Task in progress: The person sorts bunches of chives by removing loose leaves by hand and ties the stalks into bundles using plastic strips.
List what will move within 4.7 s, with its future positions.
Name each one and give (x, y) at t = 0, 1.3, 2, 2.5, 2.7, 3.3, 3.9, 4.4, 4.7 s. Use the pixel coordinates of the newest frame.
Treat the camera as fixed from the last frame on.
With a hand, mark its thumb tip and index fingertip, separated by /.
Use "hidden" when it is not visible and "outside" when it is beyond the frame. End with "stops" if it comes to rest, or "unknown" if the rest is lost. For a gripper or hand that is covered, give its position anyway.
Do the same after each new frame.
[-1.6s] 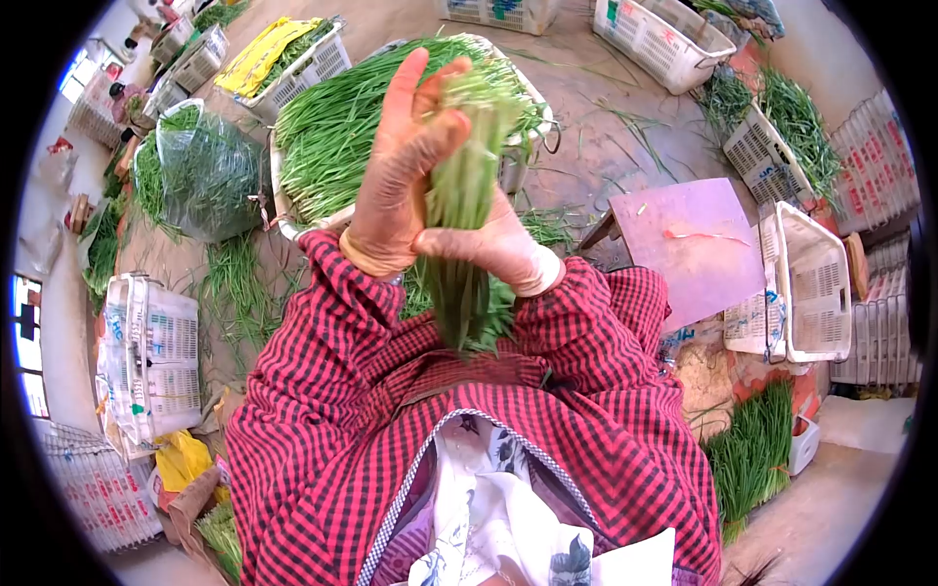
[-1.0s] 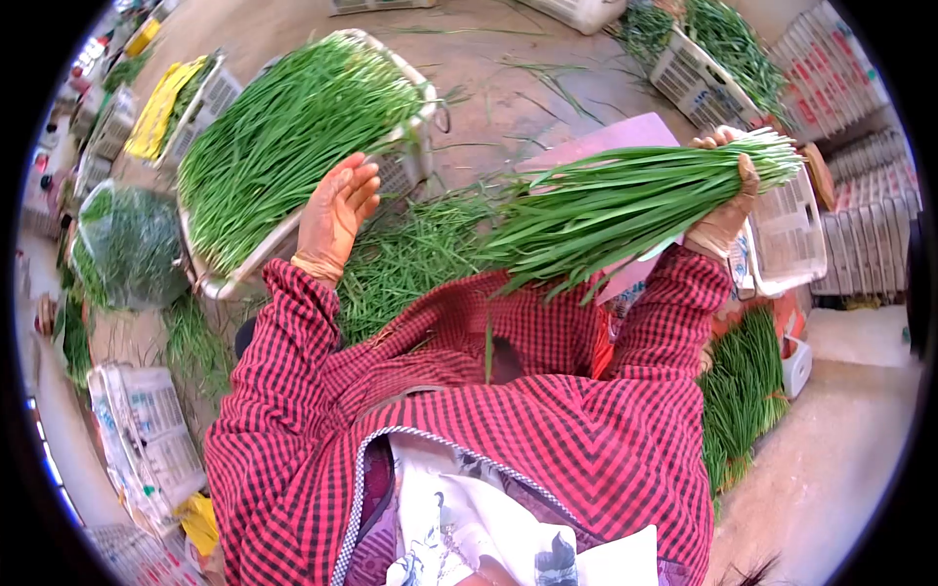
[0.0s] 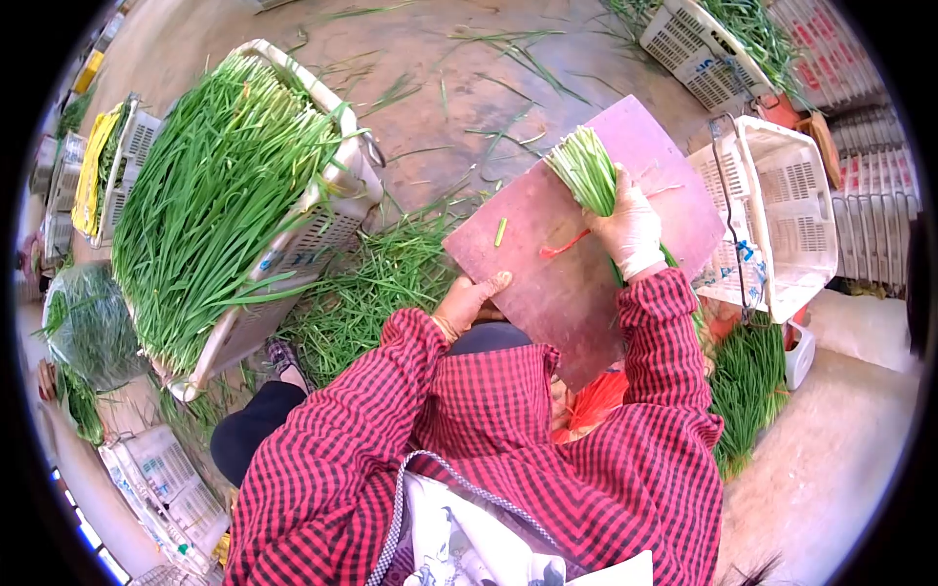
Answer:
bunch of green chives: (601, 190) hidden hidden hidden hidden hidden (607, 290) stops
bunch of green chives: hidden (118, 221) (140, 221) (102, 202) (133, 127) (159, 394) (368, 350) (391, 315) (351, 303)
left hand: (507, 272)/(507, 266) (148, 345)/(133, 338) (154, 344)/(137, 334) (152, 345)/(138, 335) (152, 344)/(136, 337) (143, 450)/(136, 412) (328, 347)/(357, 336) (371, 379)/(407, 354) (336, 353)/(396, 355)
right hand: (587, 210)/(619, 165) (133, 273)/(103, 232) (145, 250)/(134, 218) (95, 238)/(88, 209) (89, 171)/(99, 122) (184, 480)/(119, 378) (376, 351)/(396, 341) (401, 316)/(423, 285) (364, 337)/(382, 300)

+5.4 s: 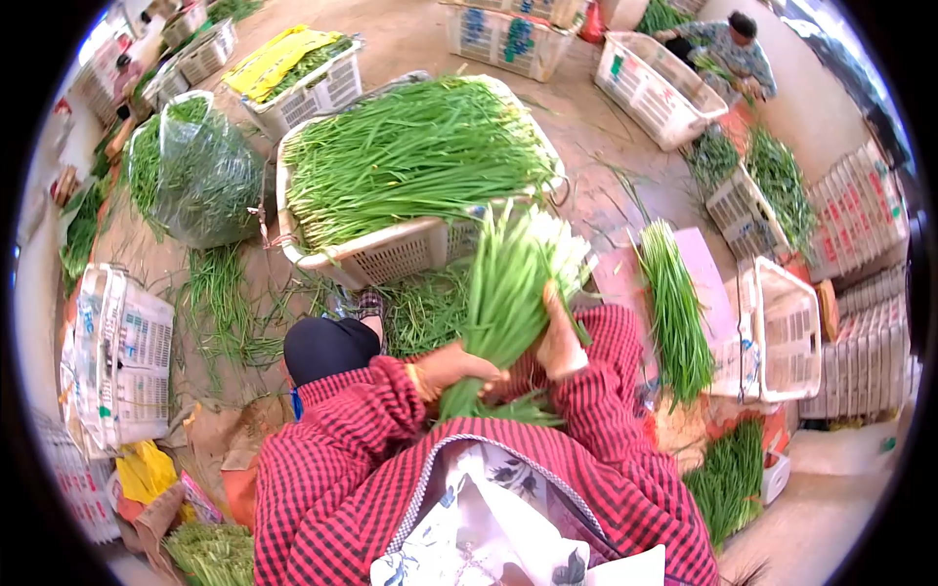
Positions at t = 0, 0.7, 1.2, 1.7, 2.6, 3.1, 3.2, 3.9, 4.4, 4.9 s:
bunch of green chives: (509, 308) (428, 324) (381, 330) (391, 336) (392, 354) (381, 358) (382, 357) (380, 375) (404, 391) (414, 373)
left hand: (498, 376)/(508, 370) (405, 416)/(412, 376) (369, 415)/(372, 385) (376, 419)/(375, 387) (361, 403)/(361, 365) (342, 395)/(358, 354) (328, 395)/(347, 353) (322, 391)/(347, 368) (356, 390)/(383, 380) (348, 401)/(361, 372)
right hand: (554, 285)/(525, 277) (514, 220)/(511, 209) (582, 242)/(587, 244) (463, 304)/(471, 297) (557, 272)/(567, 252) (455, 354)/(447, 350) (493, 334)/(487, 330) (496, 296)/(496, 295) (391, 344)/(392, 328) (598, 220)/(584, 234)

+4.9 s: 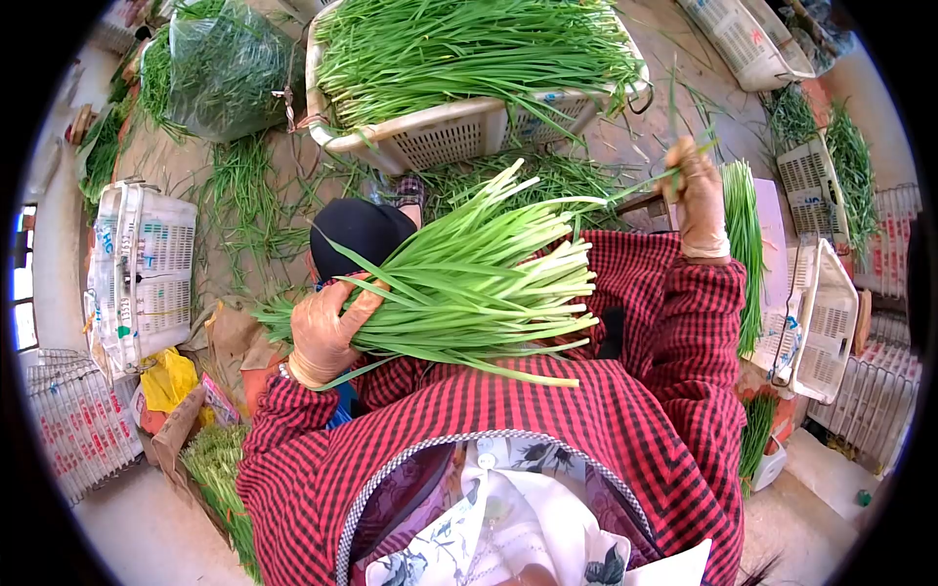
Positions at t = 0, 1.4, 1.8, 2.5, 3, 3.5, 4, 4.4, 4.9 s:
bunch of green chives: (454, 286) (428, 243) (429, 245) (393, 222) (541, 107) (532, 219) (499, 249) (527, 262) (523, 256)
left hand: (372, 313)/(390, 282) (396, 344)/(403, 302) (399, 347)/(403, 309) (382, 315)/(397, 280) (555, 237)/(504, 146) (447, 163)/(491, 122) (449, 170)/(495, 122) (490, 201)/(552, 152) (465, 184)/(526, 105)
right hand: (698, 141)/(678, 153) (566, 162)/(563, 131) (607, 129)/(594, 124) (611, 156)/(636, 135) (522, 134)/(510, 114) (531, 250)/(557, 166) (507, 237)/(533, 235) (465, 117)/(464, 99) unknown

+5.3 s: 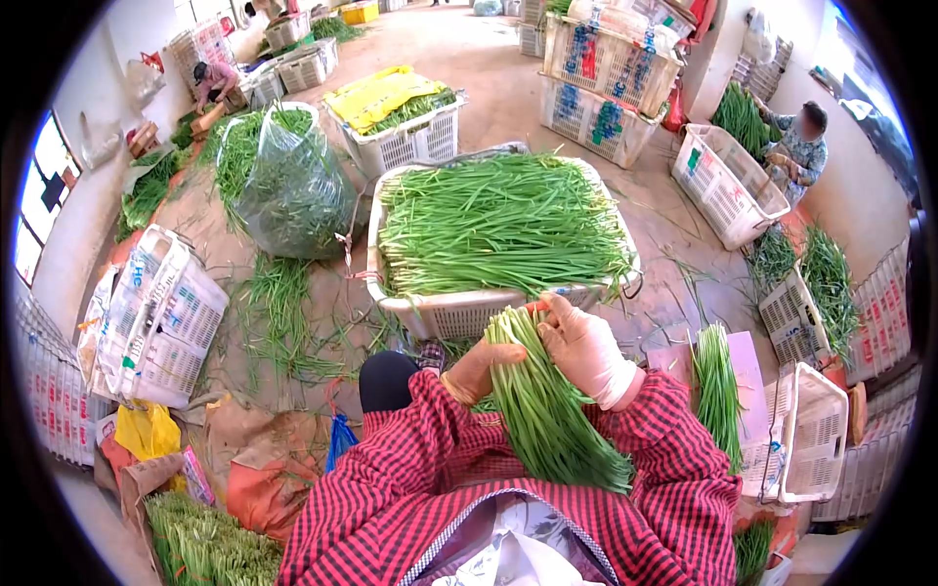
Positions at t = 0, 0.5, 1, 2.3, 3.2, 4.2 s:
bunch of green chives: (545, 403) (550, 400) (748, 357) (727, 436) (725, 433) (728, 392)
red plastic strip: hidden hidden hidden (738, 383) (738, 383) (677, 378)
left hand: (523, 348)/(544, 308) (521, 310)/(524, 285) (745, 278)/(749, 239) (724, 386)/(719, 386) (726, 336)/(725, 343) (683, 399)/(681, 384)
right hand: (544, 326)/(540, 307) (516, 362)/(552, 258) (736, 321)/(742, 275) (734, 415)/(740, 402) (731, 412)/(741, 404) (707, 360)/(728, 354)

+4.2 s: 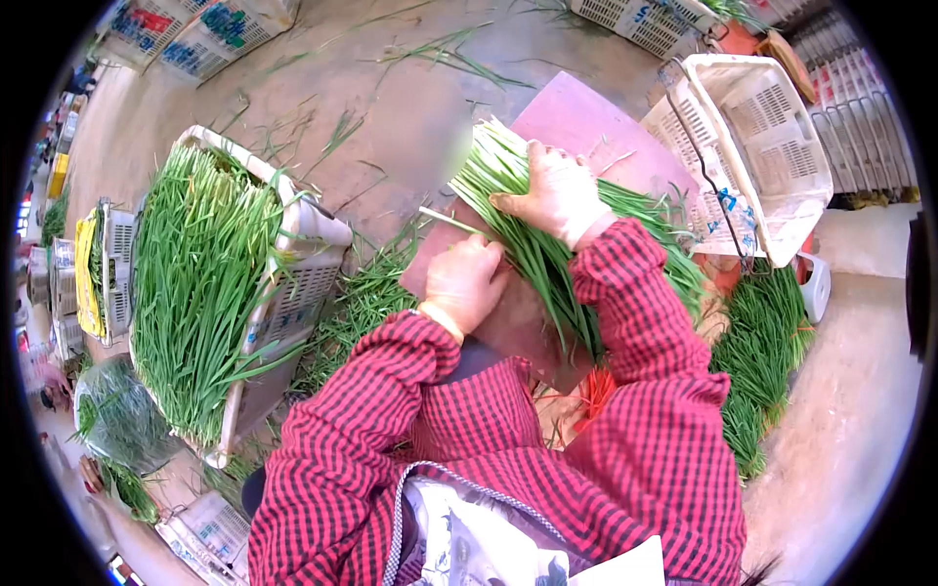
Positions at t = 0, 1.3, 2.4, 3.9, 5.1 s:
bunch of green chives: (531, 249) (526, 242) (545, 255) (568, 263) (659, 314)
bunch of green chives: (579, 217) (558, 224) (559, 244) (579, 251) (678, 296)
red plastic strip: (488, 239) (491, 285) (512, 253) (526, 273) (524, 194)
left hand: (509, 281)/(490, 262) (492, 275)/(506, 269) (508, 262)/(517, 265) (520, 284)/(520, 223) (524, 271)/(510, 223)
right hand: (500, 199)/(537, 150) (558, 150)/(556, 142) (520, 234)/(512, 219) (528, 307)/(538, 306) (470, 303)/(473, 277)

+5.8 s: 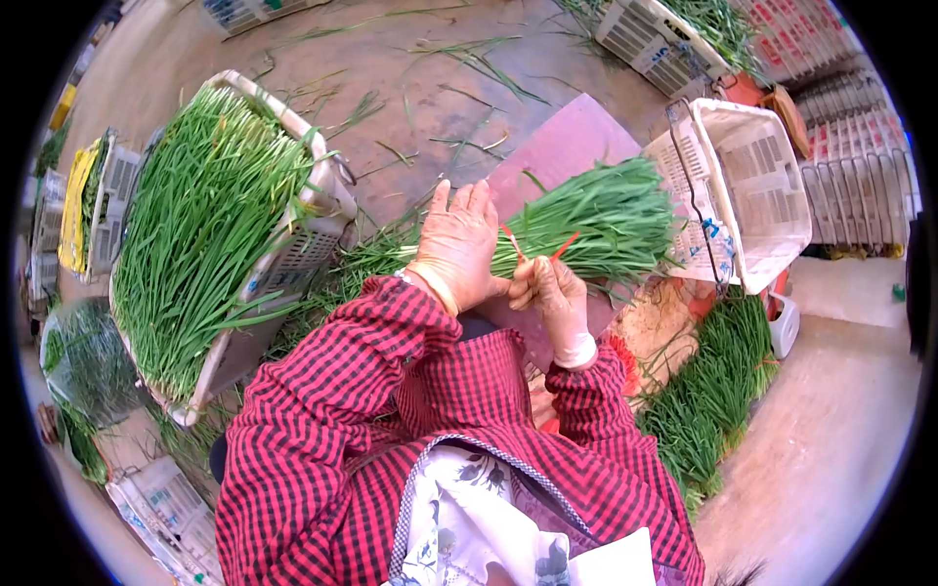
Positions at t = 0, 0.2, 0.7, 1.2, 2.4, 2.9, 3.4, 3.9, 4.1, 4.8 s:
bunch of green chives: (564, 234) (568, 247) (557, 203) (449, 393) (463, 436) (485, 471) (483, 428) (636, 392) (688, 415) (707, 424)
bunch of green chives: (569, 220) (574, 234) (571, 196) (463, 390) (480, 438) (502, 473) (501, 430) (643, 397) (692, 420) (713, 423)
red plastic strip: (520, 252) (524, 282) (466, 268) (436, 490) (470, 487) (505, 508) (491, 443) (698, 388) (751, 421) (742, 446)
left hand: (502, 289)/(485, 205) (516, 297)/(506, 214) (466, 303)/(471, 223) (408, 473)/(493, 464) (452, 579)/(449, 487) (499, 585)/(527, 494) (491, 483)/(508, 406) (665, 503)/(687, 443) (585, 460)/(587, 415) (272, 359)/(285, 333)
right hand: (538, 260)/(519, 270) (556, 291)/(544, 321) (499, 289)/(489, 247) (583, 497)/(681, 414) outside outside unknown

